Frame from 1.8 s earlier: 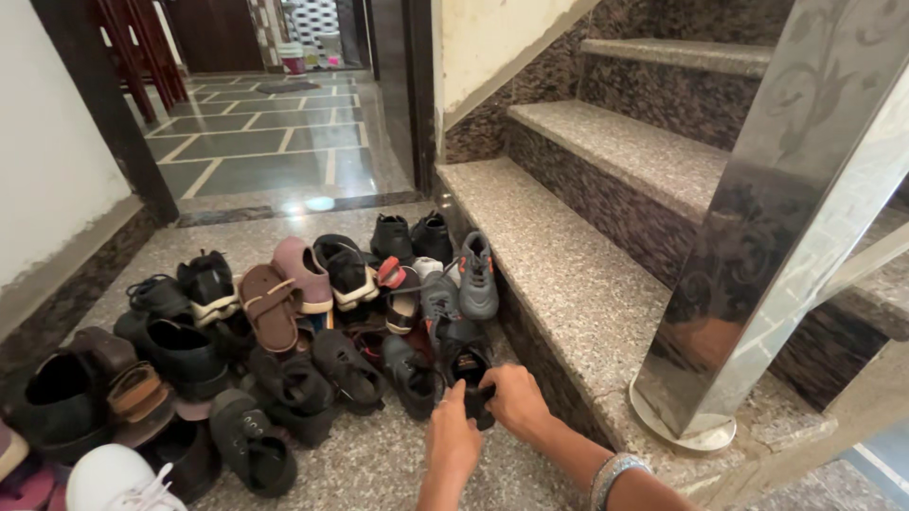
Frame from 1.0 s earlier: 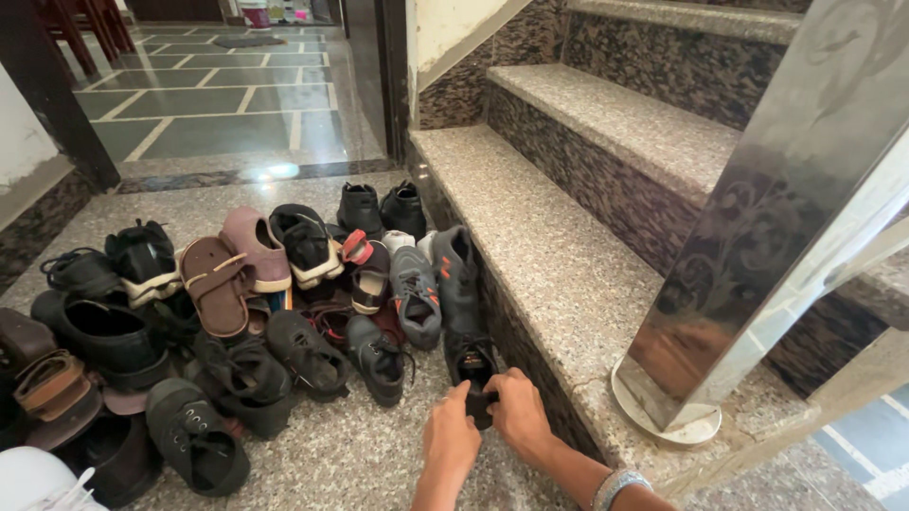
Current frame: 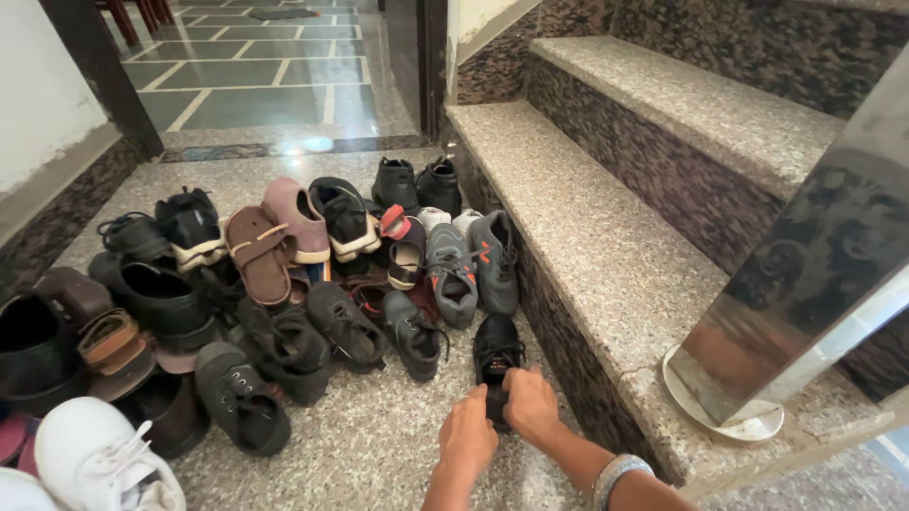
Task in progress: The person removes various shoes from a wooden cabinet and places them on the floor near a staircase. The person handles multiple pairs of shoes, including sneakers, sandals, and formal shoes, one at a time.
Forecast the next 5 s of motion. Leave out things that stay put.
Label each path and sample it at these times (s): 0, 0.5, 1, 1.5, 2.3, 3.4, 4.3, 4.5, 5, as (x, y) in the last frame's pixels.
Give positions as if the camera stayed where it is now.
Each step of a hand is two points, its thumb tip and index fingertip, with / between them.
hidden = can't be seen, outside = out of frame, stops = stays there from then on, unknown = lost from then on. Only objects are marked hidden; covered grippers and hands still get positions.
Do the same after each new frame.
black lace-up formal shoe: (497, 358) (486, 402) (486, 402) (486, 402) hidden hidden hidden hidden hidden
left hand: (485, 422)/(480, 385) (359, 375)/(363, 345) (59, 458)/(70, 411) outside unknown
right hand: (512, 402)/(509, 385) (366, 354)/(366, 347) (42, 405)/(51, 389) outside unknown

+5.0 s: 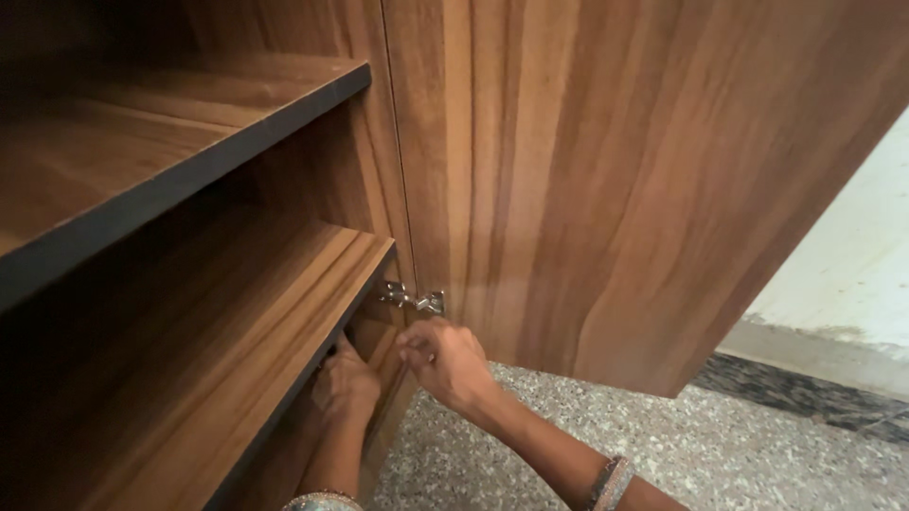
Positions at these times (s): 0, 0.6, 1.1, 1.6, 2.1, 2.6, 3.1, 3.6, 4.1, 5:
black lace-up formal shoe: (339, 353) (341, 348) (372, 351) (444, 374) (646, 450) outside hidden hidden hidden hidden
left hand: (363, 372)/(327, 325) (369, 362)/(344, 362) (411, 366)/(388, 372) (487, 363)/(461, 367) (617, 408)/(575, 417) outside/(850, 396) outside unknown
right hand: (406, 353)/(403, 342) (427, 347)/(414, 338) (430, 353)/(430, 345) (484, 351)/(498, 337) (575, 353)/(609, 341) (807, 318)/(826, 313) outside unknown

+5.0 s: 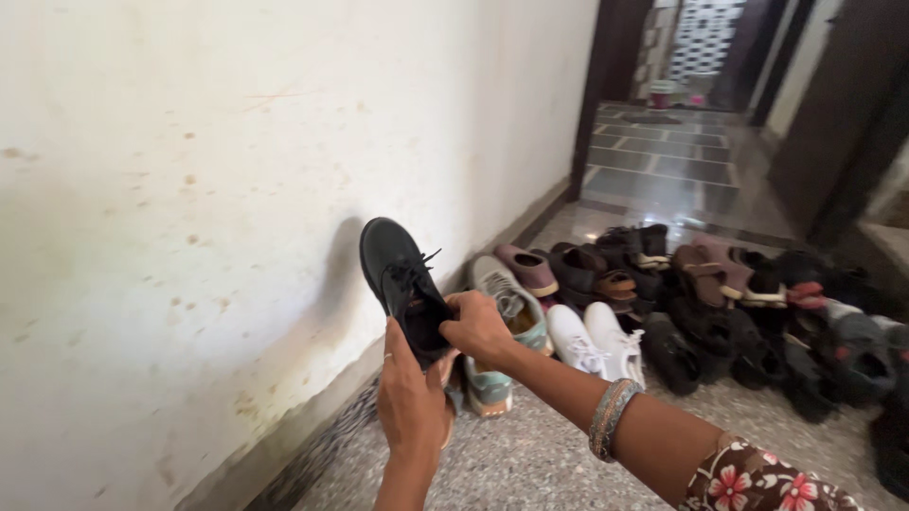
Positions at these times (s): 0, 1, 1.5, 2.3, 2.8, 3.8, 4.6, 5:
black lace-up formal shoe: (406, 288) (628, 262) (906, 244) outside outside outside outside outside
left hand: (436, 366)/(385, 321) (544, 361)/(517, 312) (690, 359)/(666, 304) (853, 454)/(825, 403) (866, 481)/(847, 436) (845, 477)/(830, 435) (806, 426)/(795, 386) (733, 369)/(727, 325)
right hand: (449, 326)/(440, 313) (568, 316)/(563, 312) (706, 327)/(696, 324) (873, 440)/(865, 437) (881, 479)/(884, 478) (863, 488)/(870, 491) (806, 416)/(810, 421) (723, 351)/(718, 348)

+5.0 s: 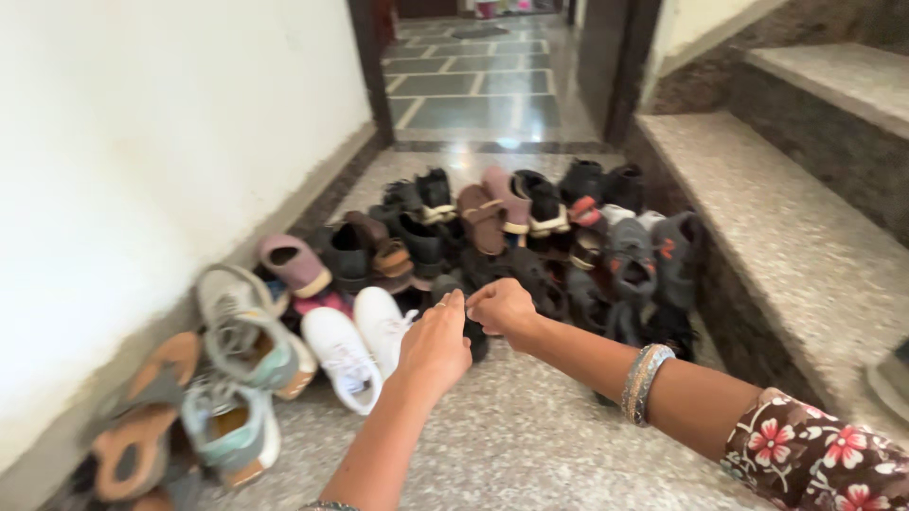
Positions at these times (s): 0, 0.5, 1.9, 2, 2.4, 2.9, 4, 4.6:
left hand: (461, 342)/(454, 292) (134, 347)/(149, 293) unknown
right hand: (473, 312)/(471, 307) (167, 296)/(185, 289) unknown

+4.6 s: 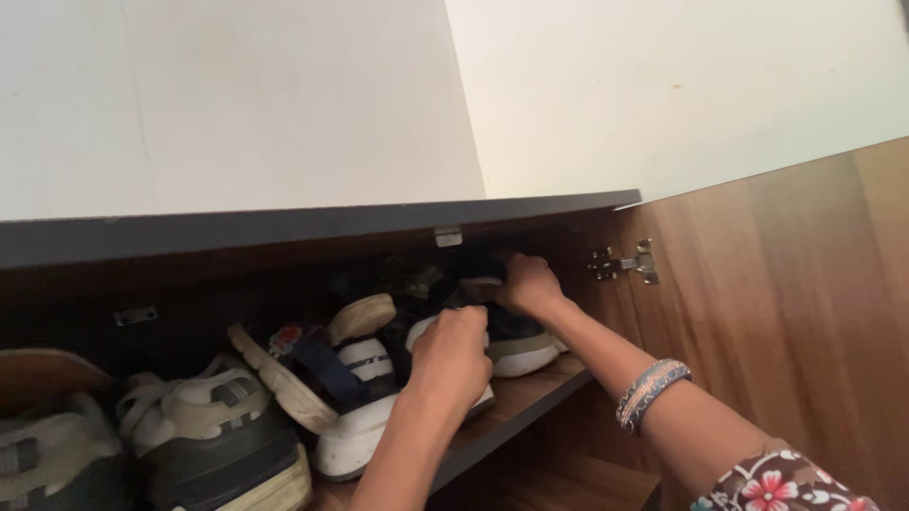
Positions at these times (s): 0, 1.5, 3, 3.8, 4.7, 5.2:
small navy slip-on shoe with white sole: (480, 270) (467, 272) (547, 263) (848, 189) hidden hidden
left hand: (468, 354)/(478, 337) (468, 351)/(469, 337) (560, 342)/(513, 286) (842, 309)/(757, 222) unknown
right hand: (474, 291)/(496, 256) (474, 284)/(479, 252) (557, 290)/(596, 257) (883, 262)/(897, 177) unknown

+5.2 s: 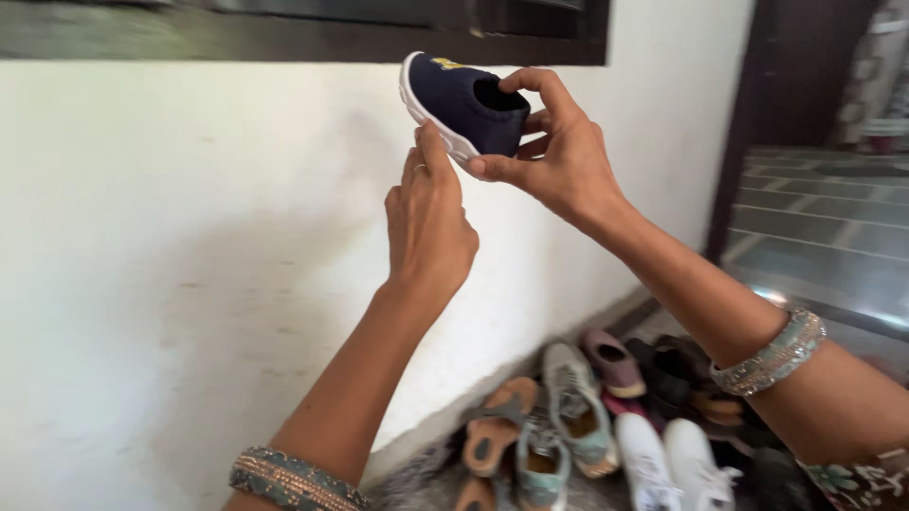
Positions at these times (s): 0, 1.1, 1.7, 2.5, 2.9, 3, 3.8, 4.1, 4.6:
small navy slip-on shoe with white sole: (463, 108) outside outside outside outside outside outside hidden hidden
left hand: (452, 214)/(420, 128) (876, 320)/(873, 244) outside outside outside outside (859, 357)/(877, 305) (698, 306)/(711, 262) (445, 309)/(449, 252)
right hand: (473, 170)/(508, 91) outside outside outside outside outside (888, 312)/(900, 303) (723, 266)/(729, 264) (459, 266)/(463, 260)

